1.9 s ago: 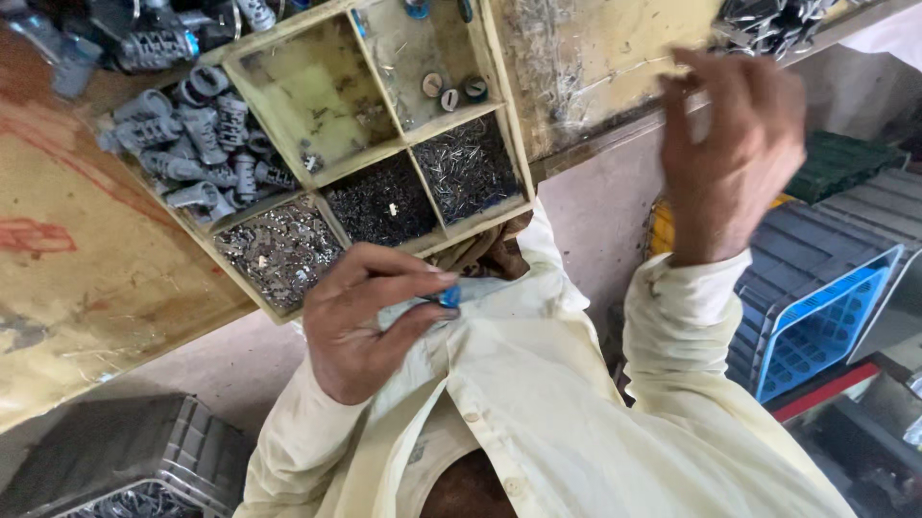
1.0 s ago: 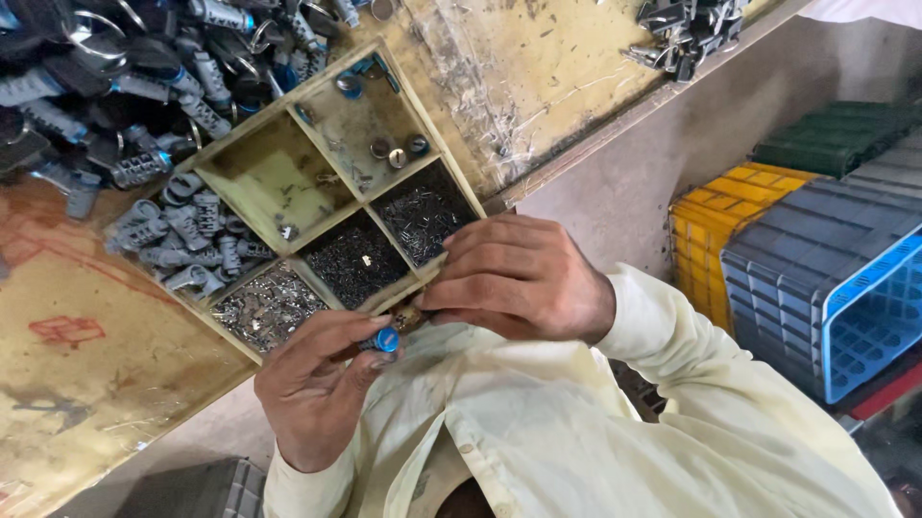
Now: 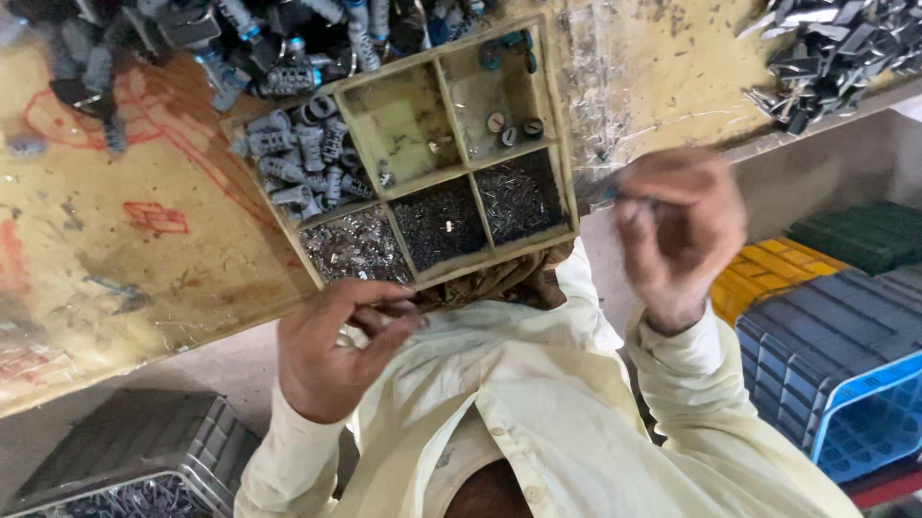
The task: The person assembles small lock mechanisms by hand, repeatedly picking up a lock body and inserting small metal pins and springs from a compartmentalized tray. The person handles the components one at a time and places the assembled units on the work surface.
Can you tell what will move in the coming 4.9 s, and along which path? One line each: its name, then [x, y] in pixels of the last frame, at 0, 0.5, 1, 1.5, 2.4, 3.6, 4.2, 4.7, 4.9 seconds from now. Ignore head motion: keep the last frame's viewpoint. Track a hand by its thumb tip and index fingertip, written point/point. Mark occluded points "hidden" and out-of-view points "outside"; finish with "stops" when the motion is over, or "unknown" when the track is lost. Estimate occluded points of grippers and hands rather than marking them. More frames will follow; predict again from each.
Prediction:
grey lock cylinder with blue cap: [609, 191] [601, 103] stops
black-headed keys on a ring: [644, 201] [624, 134] stops
small metal lock shutter: hidden hidden [372, 284] [403, 279] [446, 271] [496, 259] [473, 260] [356, 303] [341, 299]
left hand: [416, 319]/[402, 295] [367, 286]/[352, 265] [372, 297]/[356, 281] [390, 296]/[385, 277] [429, 282]/[427, 264] [480, 265]/[503, 252] [463, 268]/[483, 253] [342, 311]/[349, 300] [338, 308]/[329, 299]
right hand: [606, 189]/[615, 173] [438, 245]/[422, 234] [438, 264]/[435, 249] [459, 263]/[452, 243] [470, 272]/[475, 224] [503, 260]/[508, 258] [479, 269]/[490, 269] [342, 243]/[318, 222] [310, 177]/[282, 158]

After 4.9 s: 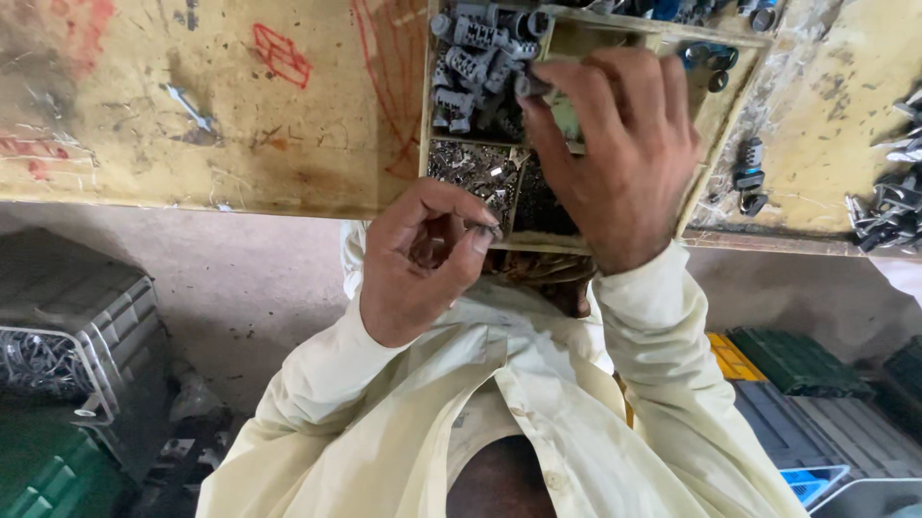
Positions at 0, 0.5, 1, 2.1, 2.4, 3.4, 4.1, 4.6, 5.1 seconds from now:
grey slotted lock cylinder: [530, 85] [586, 276] [576, 264] [589, 270] hidden hidden [640, 261] [629, 258] [629, 259]
small metal lock shutter: [491, 232] [574, 267] [562, 260] [564, 257] [564, 255] [582, 249] stops
left hand: [484, 239]/[478, 226] [559, 275]/[559, 266] [559, 278]/[543, 257] [552, 255]/[561, 256] [554, 259]/[559, 252] [569, 253]/[575, 243] [574, 258]/[567, 237] [571, 264]/[559, 234] [570, 261]/[563, 240]
right hand: [536, 99]/[556, 66] [595, 286]/[612, 261] [583, 262]/[589, 241] [576, 275]/[592, 245] [573, 270]/[593, 246] [591, 259]/[606, 248] [594, 254]/[609, 242] [589, 249]/[604, 238] [585, 247]/[607, 240]

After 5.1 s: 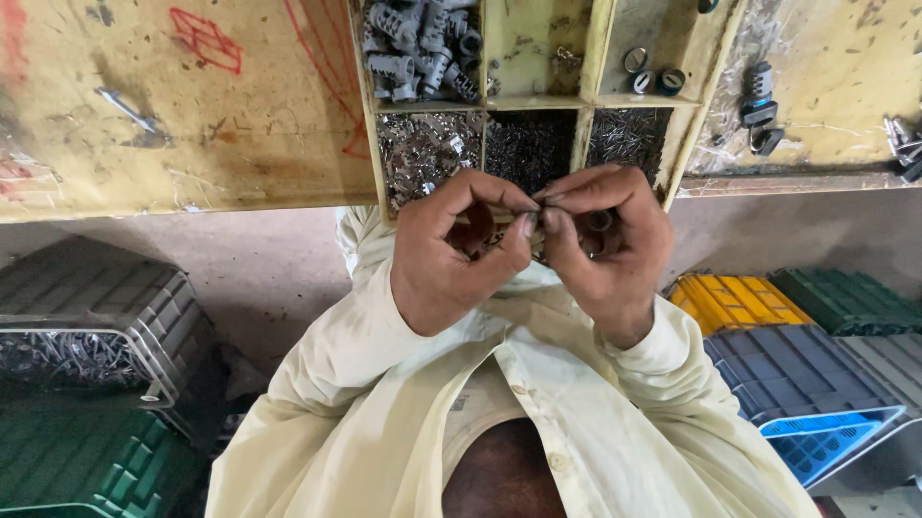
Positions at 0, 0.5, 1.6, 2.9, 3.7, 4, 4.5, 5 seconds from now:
grey slotted lock cylinder: [599, 220] [602, 220] hidden [571, 237] [544, 234] [557, 213] [509, 214] [552, 227]
blue lock cap: [634, 60] [634, 60] [634, 60] [634, 60] [634, 60] [634, 60] [642, 68] [570, 238]
small metal lock shutter: [539, 213] [540, 217] [522, 218] [557, 232] [536, 228] hidden hidden hidden
left hand: [529, 233]/[520, 209] [524, 227]/[523, 223] [517, 229]/[520, 220] [541, 246]/[532, 229] [533, 248]/[507, 226] [541, 239]/[543, 211] [499, 247]/[510, 216] [545, 249]/[553, 196]
right hand: [550, 212]/[572, 202] [560, 215]/[571, 203] [536, 230]/[577, 213] [582, 242]/[590, 221] [562, 232]/[563, 210] [583, 209]/[590, 196] [627, 103]/[631, 86] [582, 247]/[582, 219]

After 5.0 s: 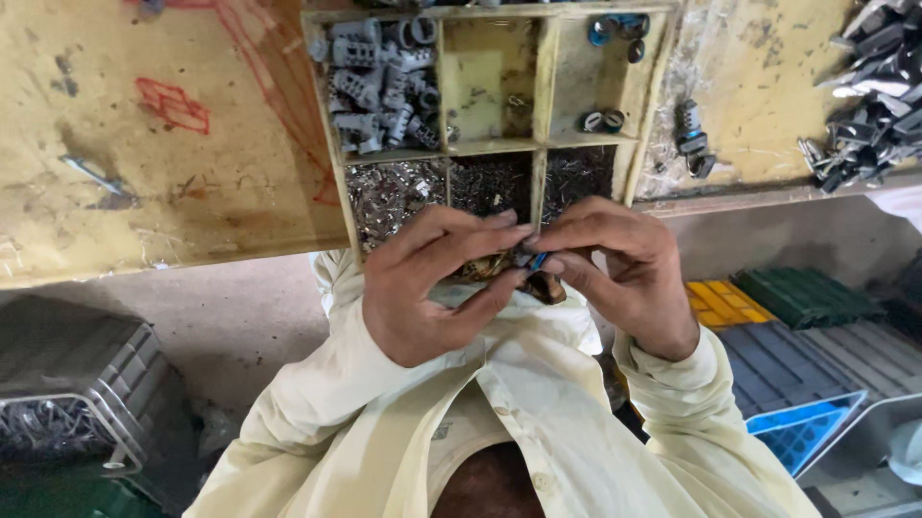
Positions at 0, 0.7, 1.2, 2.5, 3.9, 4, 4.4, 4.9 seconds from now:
grey lock cylinder with blue cap: [689, 119] [689, 119] [555, 219] hidden hidden hidden hidden hidden
black-headed keys on a ring: [697, 157] [735, 163] [623, 258] hidden hidden hidden hidden hidden
grey slotted lock cylinder: [519, 256] [584, 290] [552, 279] hidden hidden hidden hidden hidden
blue lock cap: [537, 262] [591, 296] [558, 282] hidden hidden hidden hidden hidden
left hand: [514, 276]/[516, 228] [584, 309]/[600, 278] [542, 289]/[556, 266] [404, 247]/[402, 226] [397, 249]/[395, 235] [394, 241]/[395, 225] [393, 239]/[396, 223] [386, 236]/[389, 221]
right hand: [549, 271]/[546, 245] [731, 199]/[748, 179] [594, 274]/[645, 249] [492, 231]/[495, 212] [484, 231]/[492, 221] stops

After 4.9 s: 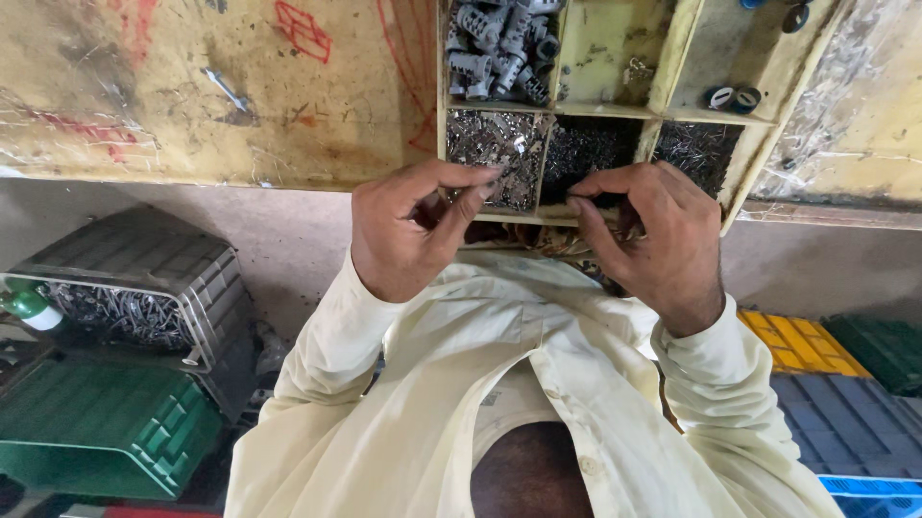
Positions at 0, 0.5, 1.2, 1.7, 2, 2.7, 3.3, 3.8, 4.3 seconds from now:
small metal lock shutter: [497, 178] [500, 195] [431, 241] [551, 184] [620, 227] [602, 223] [628, 234] [653, 215] [644, 212]
left hand: [481, 185]/[487, 171] [482, 205]/[491, 193] [419, 239]/[429, 233] [538, 192]/[535, 158] [596, 236]/[616, 215] [585, 237]/[585, 208] [611, 245]/[614, 221] [628, 221]/[644, 222] [619, 219]/[640, 213]
right hand: [577, 201]/[590, 191] [579, 203]/[588, 189] [585, 201]/[600, 188] [619, 212]/[627, 199] [642, 230]/[637, 226] [612, 225]/[647, 206] [687, 203]/[710, 192] [662, 215]/[693, 216] [654, 219]/[681, 219]

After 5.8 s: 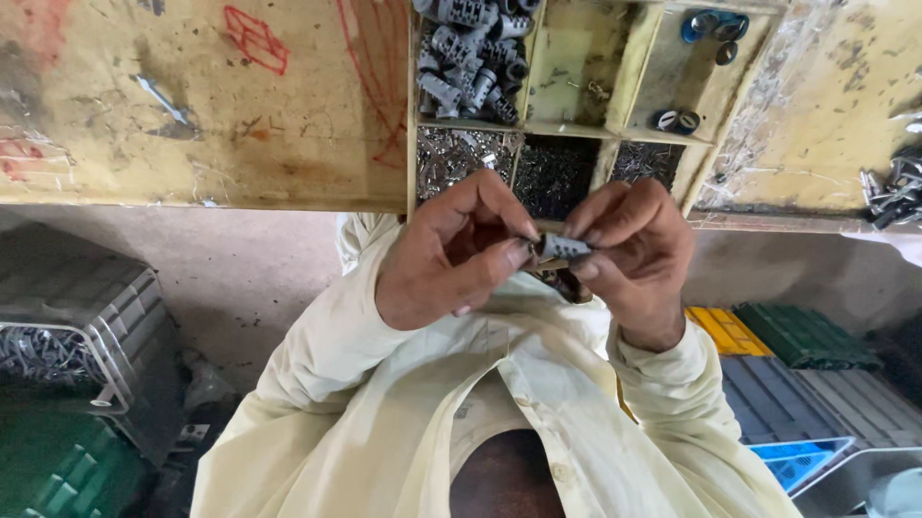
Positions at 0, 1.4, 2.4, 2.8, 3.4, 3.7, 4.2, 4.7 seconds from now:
grey slotted lock cylinder: [563, 248] [553, 227] [581, 234] [583, 234] [610, 284] [600, 260] [622, 273] [584, 258]
blue lock cap: hidden hidden [660, 180] [596, 227] [620, 287] [612, 265] [633, 279] [601, 260]
black-headed keys on a ring: hidden hidden hidden hidden hidden outside [848, 242] [675, 250]
left hand: [510, 258]/[515, 238] [543, 240]/[530, 216] [561, 267]/[581, 205] [558, 257]/[585, 212] [607, 306]/[630, 264] [597, 275]/[619, 244] [619, 285]/[642, 256] [581, 277]/[594, 250]
right hand: [580, 255]/[609, 230] [569, 239]/[571, 214] [664, 184]/[682, 171] [612, 239]/[635, 222] [627, 299]/[633, 280] outside [864, 255]/[888, 238] [661, 274]/[673, 252]

